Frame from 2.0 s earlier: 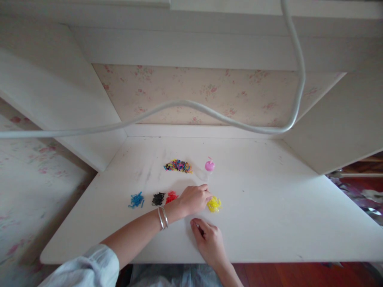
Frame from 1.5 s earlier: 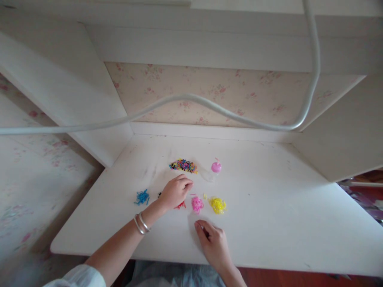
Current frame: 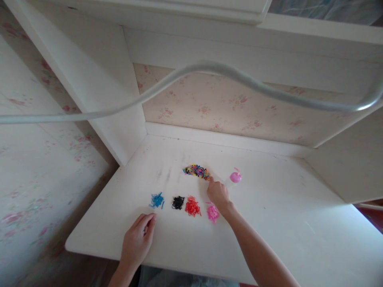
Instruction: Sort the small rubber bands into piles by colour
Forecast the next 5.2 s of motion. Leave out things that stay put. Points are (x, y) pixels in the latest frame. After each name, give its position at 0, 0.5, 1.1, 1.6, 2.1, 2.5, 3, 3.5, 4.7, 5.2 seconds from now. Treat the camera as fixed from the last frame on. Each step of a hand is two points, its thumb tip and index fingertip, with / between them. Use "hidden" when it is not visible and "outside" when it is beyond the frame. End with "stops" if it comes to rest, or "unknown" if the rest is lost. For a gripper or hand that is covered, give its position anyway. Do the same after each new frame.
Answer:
left hand: (155, 220)/(157, 218) (155, 220)/(157, 218) (156, 220)/(158, 218) (158, 220)/(159, 218) (164, 213)/(164, 210) (199, 190)/(199, 194) (201, 178)/(200, 178) (200, 174)/(199, 175) (228, 203)/(230, 204) (168, 219)/(170, 215)
right hand: (210, 185)/(212, 180) (212, 183)/(212, 187) (220, 189)/(216, 190) (243, 216)/(238, 210) (241, 220)/(235, 214) (252, 225)/(245, 222) (250, 225)/(243, 222) (249, 224)/(243, 223) (249, 225)/(243, 222) (229, 208)/(223, 207)

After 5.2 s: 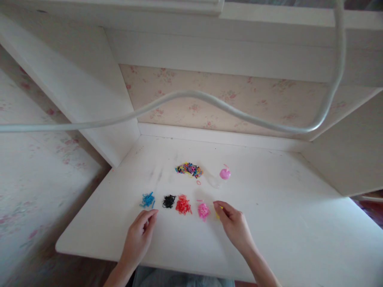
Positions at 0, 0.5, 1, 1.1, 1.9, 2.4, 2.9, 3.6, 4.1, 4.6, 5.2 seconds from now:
red rubber band: (199, 183) (198, 183) (184, 201) (184, 203) hidden hidden hidden hidden hidden hidden hidden
black rubber band: hidden hidden hidden hidden hidden hidden (179, 168) (185, 199) (177, 207) (172, 207) (173, 202)
left hand: (156, 218)/(159, 214) (147, 212)/(148, 209) (148, 212)/(149, 209) (148, 212)/(149, 209) (177, 188)/(178, 189) (184, 173)/(182, 172) (178, 169)/(178, 170) (184, 201)/(186, 201) (177, 212)/(179, 213) (170, 221)/(174, 209) (170, 216)/(175, 203)
right hand: (217, 205)/(213, 205) (199, 183)/(200, 185) (186, 203)/(187, 210) (186, 204)/(187, 212) (233, 230)/(231, 229) (229, 228)/(225, 226) (229, 228)/(224, 226) (228, 229)/(224, 227) (227, 229)/(223, 227) (224, 230)/(221, 229) (224, 231)/(222, 229)

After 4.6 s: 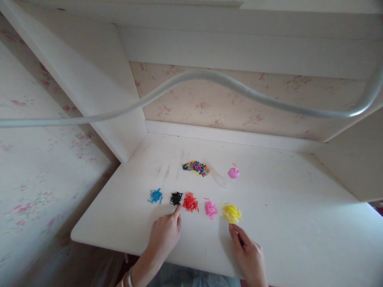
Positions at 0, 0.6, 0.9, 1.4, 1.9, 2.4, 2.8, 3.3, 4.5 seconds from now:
black rubber band: (180, 203) (180, 199) (180, 193) hidden hidden hidden hidden hidden hidden
left hand: (178, 217)/(181, 206) (178, 212)/(182, 199) (178, 209)/(182, 195) (173, 194)/(177, 187) (171, 191)/(177, 190) (167, 216)/(174, 210) (166, 225)/(171, 218) (167, 226)/(172, 219) (169, 228)/(173, 221)
right hand: (232, 229)/(228, 228) (232, 229)/(229, 227) (232, 229)/(230, 228) (232, 230)/(229, 228) (233, 229)/(230, 227) (227, 223)/(223, 223) (207, 184)/(207, 180) (206, 177)/(207, 179) (244, 218)/(241, 217)

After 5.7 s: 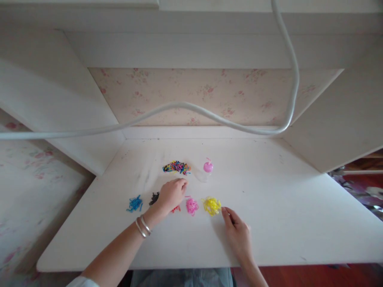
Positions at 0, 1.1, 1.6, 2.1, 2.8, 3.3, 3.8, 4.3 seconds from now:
yellow rubber band: hidden hidden hidden (169, 174) (204, 201) (217, 207) hidden hidden
left hand: (186, 184)/(186, 186) (167, 208)/(168, 209) (127, 220)/(128, 217) (128, 223)/(131, 219) (131, 224)/(133, 219) (134, 224)/(134, 219) (136, 222)/(136, 218) (167, 184)/(167, 184)
right hand: (224, 210)/(221, 210) (224, 211)/(221, 210) (190, 195)/(190, 197) (169, 175)/(175, 175) (197, 199)/(198, 197) (219, 212)/(219, 209) (219, 212)/(218, 209) (223, 211)/(222, 208)

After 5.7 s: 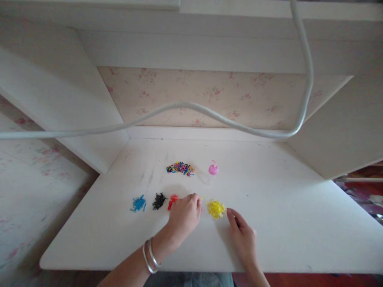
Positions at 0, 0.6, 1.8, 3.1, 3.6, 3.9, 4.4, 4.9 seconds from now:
yellow rubber band: (202, 199) (209, 210) hidden hidden hidden hidden hidden hidden
left hand: (199, 201)/(199, 204) (205, 216)/(207, 219) (137, 217)/(137, 217) (138, 218)/(139, 217) stops
right hand: (229, 212)/(226, 210) (229, 213)/(226, 211) (185, 177)/(188, 173) (189, 176)/(188, 175) (186, 180)/(186, 180) (186, 180)/(186, 182) (195, 186)/(191, 181) (219, 211)/(214, 205)

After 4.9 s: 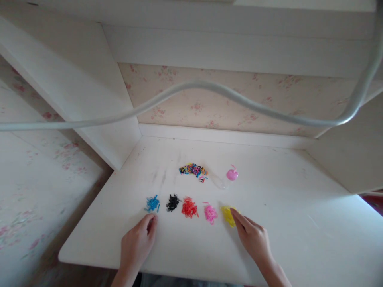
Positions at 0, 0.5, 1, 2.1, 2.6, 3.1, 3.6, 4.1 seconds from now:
left hand: (155, 220)/(154, 219) (169, 213)/(169, 216) (184, 172)/(183, 173) (184, 172)/(182, 168) (183, 171)/(182, 170) (185, 170)/(186, 172) (185, 170)/(186, 171) (186, 172)/(184, 168)
right hand: (236, 219)/(230, 211) (248, 223)/(245, 219) (253, 217)/(249, 216) stops

